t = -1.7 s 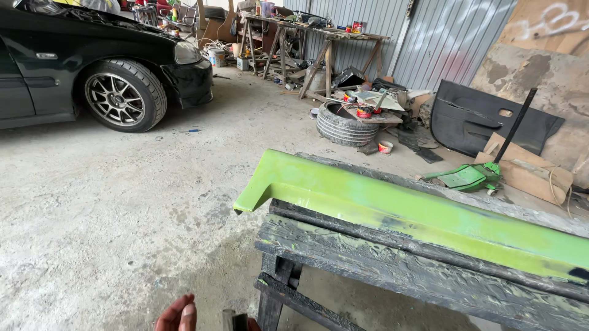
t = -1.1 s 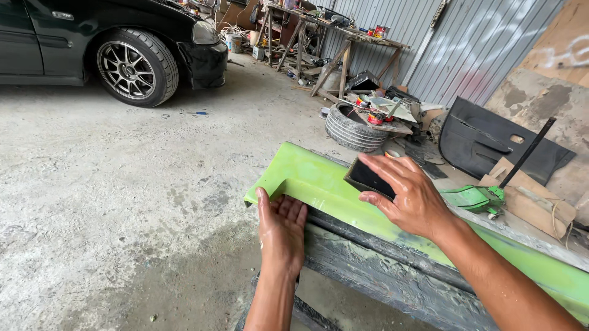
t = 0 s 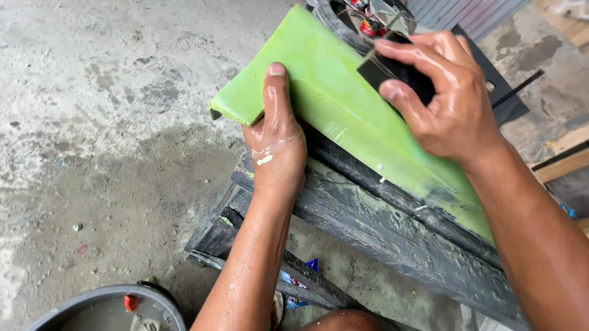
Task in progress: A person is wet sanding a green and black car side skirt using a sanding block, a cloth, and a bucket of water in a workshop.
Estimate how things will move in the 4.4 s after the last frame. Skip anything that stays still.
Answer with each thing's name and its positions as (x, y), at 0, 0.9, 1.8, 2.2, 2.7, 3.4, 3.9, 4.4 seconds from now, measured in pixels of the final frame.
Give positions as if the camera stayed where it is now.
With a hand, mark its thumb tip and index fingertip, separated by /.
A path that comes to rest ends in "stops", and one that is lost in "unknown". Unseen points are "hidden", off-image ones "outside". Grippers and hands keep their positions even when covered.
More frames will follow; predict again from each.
green and black car side skirt: (405, 161) (391, 168) (400, 169) (380, 166) (397, 164) (398, 158) (396, 168) (399, 165)
black sanding block: (398, 72) (399, 123) (368, 72) (358, 103) (346, 70) (332, 54) (328, 74) (351, 91)
left hand: (276, 71)/(282, 65) (272, 71)/(280, 69) (262, 81)/(285, 87) (269, 84)/(292, 94) (273, 86)/(294, 82) (274, 89)/(293, 84) (268, 88)/(290, 85) (272, 82)/(295, 84)
right hand: (384, 83)/(380, 45) (388, 143)/(386, 108) (362, 84)/(358, 44) (351, 120)/(346, 80) (334, 85)/(335, 49) (317, 58)/(324, 28) (318, 88)/(318, 49) (341, 101)/(342, 66)

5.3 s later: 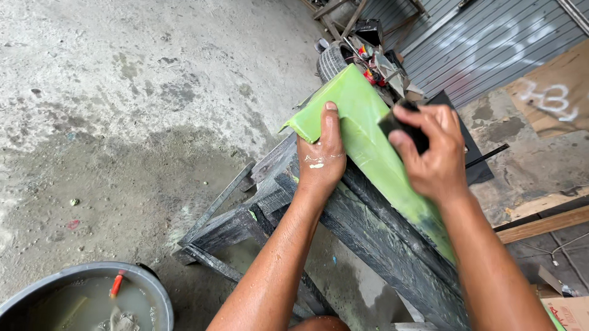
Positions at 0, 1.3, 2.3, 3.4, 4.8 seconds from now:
green and black car side skirt: (405, 193) (396, 186) (407, 194) (422, 201) (379, 169)
black sanding block: (405, 129) (390, 119) (409, 142) (422, 124) (398, 156)
left hand: (334, 100)/(339, 106) (330, 101)/(336, 110) (329, 94)/(324, 100) (332, 97)/(325, 99) (332, 98)/(331, 102)
right hand: (395, 136)/(399, 116) (377, 127)/(382, 105) (396, 153)/(400, 131) (410, 127)/(413, 113) (380, 165)/(388, 143)

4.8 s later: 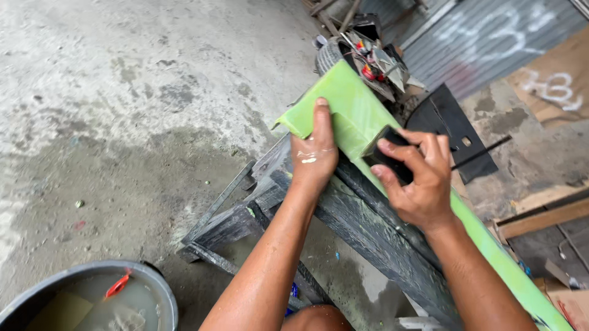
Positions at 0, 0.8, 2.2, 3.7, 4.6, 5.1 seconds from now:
green and black car side skirt: (373, 170) (393, 195) (373, 175) (401, 197) (399, 201) (413, 201)
black sanding block: (390, 156) (390, 130) (380, 137) (413, 162) (419, 171) (431, 162)
left hand: (325, 101)/(325, 104) (330, 101)/(332, 104) (317, 101)/(318, 106) (322, 98)/(317, 103) (315, 96)/(309, 103) (314, 100)/(309, 109)
right hand: (373, 166)/(381, 144) (376, 138)/(384, 119) (365, 146)/(372, 127) (395, 173)/(402, 155) (402, 183)/(407, 162) (416, 173)/(421, 156)

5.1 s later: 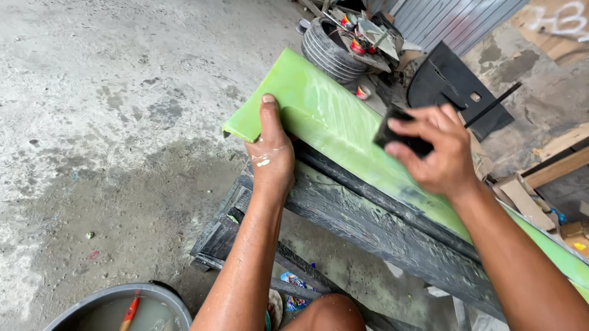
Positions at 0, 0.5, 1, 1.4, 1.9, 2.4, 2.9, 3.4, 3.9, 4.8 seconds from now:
green and black car side skirt: (391, 177) (393, 180) (392, 170) (417, 179) (405, 171) (395, 160) (381, 160) (365, 155) (355, 156) (354, 154)
black sanding block: (403, 132) (422, 162) (434, 168) (406, 114) (381, 101) (355, 76) (331, 59) (309, 41) (302, 42) (292, 34)
left hand: (268, 91)/(272, 100) (267, 90)/(264, 98) (262, 93)/(259, 101) (259, 98)/(255, 106) (265, 101)/(258, 109) (272, 95)/(267, 105) (277, 97)/(278, 108) (280, 99)/(283, 109) (277, 97)/(287, 107) (283, 98)/(290, 105)
right hand: (389, 147)/(393, 128) (405, 176)/(408, 155) (417, 182)/(420, 162) (397, 112)/(394, 105) (374, 93)/(369, 87) (344, 74)/(346, 67) (318, 54)/(320, 47) (296, 38)/(298, 33) (283, 48)/(289, 31) (278, 35)/(282, 25)

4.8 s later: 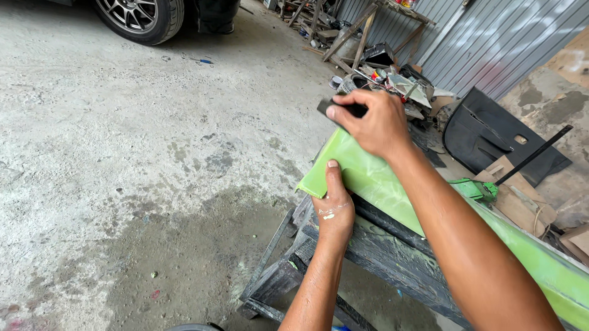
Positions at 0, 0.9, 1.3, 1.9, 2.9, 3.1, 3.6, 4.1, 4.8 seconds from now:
green and black car side skirt: (398, 204) (404, 200) (405, 203) (412, 194) (442, 218) (445, 218) (449, 214) (455, 218) (461, 230)
black sanding block: (342, 110) (346, 110) (354, 117) (354, 114) (409, 149) (386, 136) (397, 139) (404, 145) (429, 162)
left hand: (333, 157)/(338, 162) (332, 160)/(336, 167) (331, 157)/(334, 165) (327, 163)/(325, 159) (316, 168)/(310, 164) (319, 170)/(313, 167) (323, 165)/(314, 161) (319, 165)/(312, 165) (317, 165)/(310, 164)
right hand: (331, 111)/(334, 104) (339, 103)/(340, 111) (344, 114)/(346, 110) (342, 100)/(353, 116) (402, 146)/(389, 137) (382, 125)/(370, 133) (391, 129)/(379, 134) (397, 136)/(387, 141) (419, 164)/(411, 149)

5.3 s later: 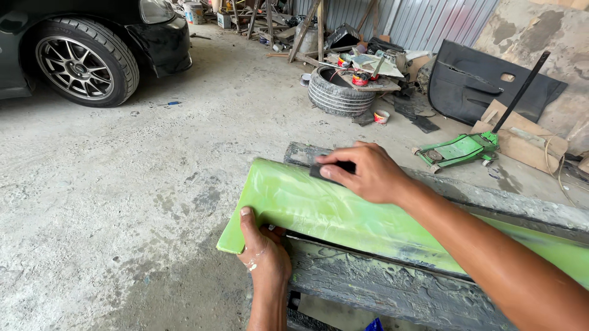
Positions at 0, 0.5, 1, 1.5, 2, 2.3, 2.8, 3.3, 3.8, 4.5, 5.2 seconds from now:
green and black car side skirt: (396, 228) (380, 228) (366, 232) (348, 228) (337, 235) (344, 224) (342, 221) (342, 218) (346, 214) (356, 218) (355, 215)
black sanding block: (334, 171) (317, 166) (294, 164) (272, 163) (257, 182) (253, 147) (256, 149) (264, 156) (273, 151) (281, 150) (279, 149)
left hand: (245, 211)/(243, 207) (247, 211)/(248, 203) (248, 210)/(256, 201) (253, 209)/(265, 196) (254, 208)/(262, 194) (257, 208)/(267, 197) (258, 212)/(265, 201) (258, 210)/(267, 198) (256, 207)/(264, 196) (251, 207)/(252, 198) (254, 207)/(259, 196)
right hand: (323, 171)/(316, 163) (305, 170)/(302, 158) (280, 174)/(279, 155) (257, 173)/(259, 153) (246, 193)/(244, 171) (236, 147)/(240, 137) (242, 147)/(247, 147) (250, 157)/(251, 149) (256, 148)/(261, 146) (268, 146)/(279, 157) (265, 144)/(272, 147)

